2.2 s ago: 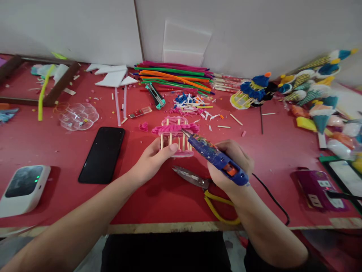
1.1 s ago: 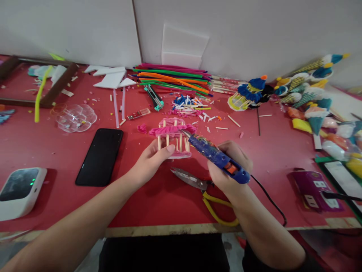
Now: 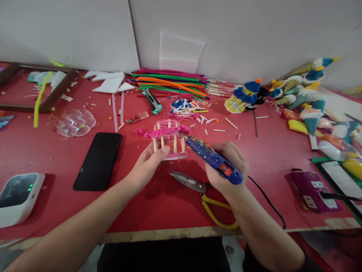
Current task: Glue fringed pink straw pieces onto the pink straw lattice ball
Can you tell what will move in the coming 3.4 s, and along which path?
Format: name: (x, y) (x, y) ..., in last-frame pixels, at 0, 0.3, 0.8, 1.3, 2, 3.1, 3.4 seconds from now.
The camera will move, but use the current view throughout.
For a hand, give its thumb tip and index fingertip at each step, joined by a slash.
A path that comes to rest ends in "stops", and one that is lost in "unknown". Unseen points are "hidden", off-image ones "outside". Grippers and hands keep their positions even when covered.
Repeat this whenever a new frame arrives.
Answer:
pink fringed straw lattice craft: (168, 141) (155, 132) (158, 134) (166, 145) (173, 150) (163, 141) (162, 141)
blue hot glue gun: (212, 158) (226, 156) (254, 163) (260, 177) stops
left hand: (169, 146)/(168, 150) (154, 135)/(158, 144) (157, 141)/(160, 142) (168, 158)/(170, 154) (172, 161)/(177, 153) (179, 164)/(170, 138) (177, 163)/(166, 139)
right hand: (210, 160)/(209, 158) (213, 158)/(211, 148) (272, 161)/(255, 156) (182, 150)/(166, 144) (195, 156)/(185, 122) (189, 153)/(182, 151) (179, 155)/(173, 157)

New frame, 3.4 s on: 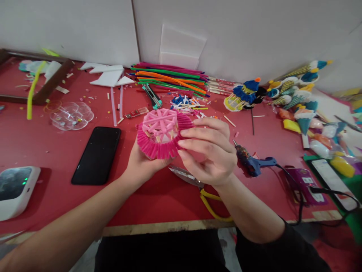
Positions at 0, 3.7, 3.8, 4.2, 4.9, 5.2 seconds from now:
pink fringed straw lattice craft: (163, 135) (149, 137) (148, 135) (147, 135) (149, 137) (156, 139)
right hand: (181, 149)/(175, 150) (158, 183)/(173, 127) (159, 187)/(171, 130) (157, 184)/(165, 136) (174, 181)/(176, 134) (193, 148)/(188, 125)

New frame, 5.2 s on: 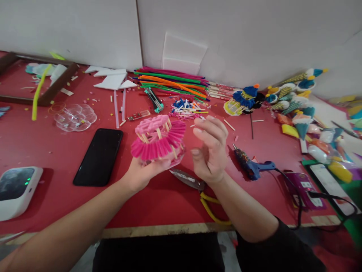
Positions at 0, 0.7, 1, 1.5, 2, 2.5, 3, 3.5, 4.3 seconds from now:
pink fringed straw lattice craft: (158, 141) (170, 147) (169, 146) (177, 150) (176, 150) (174, 149) stops
left hand: (172, 158)/(172, 144) (180, 164)/(178, 144) (180, 164)/(179, 149) (175, 162)/(179, 151) (180, 163)/(181, 150) (180, 161)/(179, 150) (182, 168)/(178, 151) (184, 168)/(179, 154) (182, 167)/(179, 154)
right hand: (194, 151)/(189, 129) (189, 157)/(179, 144) (186, 159)/(177, 143) (189, 151)/(191, 137) (189, 150)/(189, 149) (186, 150)/(186, 150) (188, 159)/(186, 156) (186, 162)/(188, 155) (188, 159)/(193, 158)

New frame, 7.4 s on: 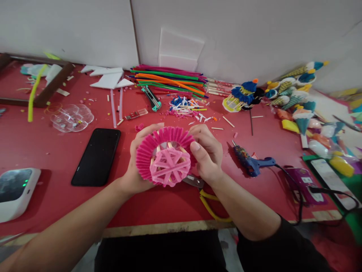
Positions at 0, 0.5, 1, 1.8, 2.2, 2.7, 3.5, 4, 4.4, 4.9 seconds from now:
pink fringed straw lattice craft: (167, 155) (167, 155) (155, 134) (171, 130) (166, 142) (162, 147) (159, 140) (158, 144) (156, 140) (154, 138)
right hand: (192, 143)/(189, 154) (189, 143)/(188, 151) (179, 139)/(179, 127) (180, 134)/(179, 136) (183, 140)/(179, 134) (189, 137)/(185, 149) (178, 152)/(175, 151) (177, 157)/(171, 159) (173, 154)/(169, 153) (172, 149)/(171, 147)

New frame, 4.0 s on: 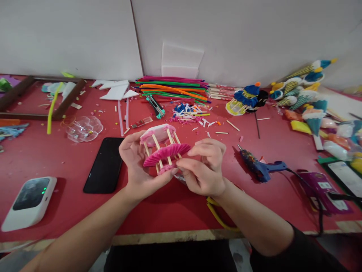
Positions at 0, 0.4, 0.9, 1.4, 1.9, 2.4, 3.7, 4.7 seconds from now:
left hand: (182, 175)/(147, 139) (177, 171)/(142, 135) (174, 163)/(141, 134) (179, 168)/(145, 137) (176, 166)/(147, 142) (171, 162)/(143, 142) (157, 150)/(140, 136) (160, 155)/(143, 136)
right hand: (182, 164)/(177, 166) (178, 161)/(175, 160) (177, 156)/(177, 154) (179, 155)/(179, 161) (183, 157)/(180, 162) (180, 154)/(178, 152) (193, 137)/(188, 141) (185, 143)/(187, 149)

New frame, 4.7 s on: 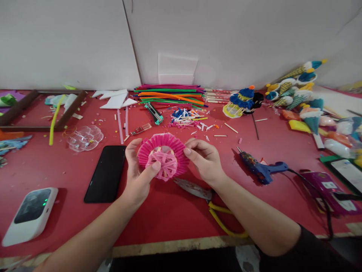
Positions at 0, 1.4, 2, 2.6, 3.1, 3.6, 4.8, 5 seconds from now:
pink fringed straw lattice craft: (163, 156) (168, 160) (170, 160) (152, 145) (169, 174) (174, 173) stops
scissors with yellow and red handles: (212, 202) (212, 202) (212, 202) (211, 196) (224, 167) (229, 170) stops
left hand: (159, 162)/(142, 144) (172, 173)/(151, 149) (172, 172)/(151, 147) (147, 138)/(135, 138) (171, 161)/(155, 154) (164, 164)/(155, 149) (169, 190)/(153, 149) (179, 208)/(170, 153)
right hand: (183, 149)/(186, 154) (186, 150)/(183, 156) (188, 147)/(185, 159) (196, 191)/(192, 186) (208, 156)/(205, 155) (198, 169)/(186, 156) (191, 167)/(189, 151) (176, 197)/(178, 152)

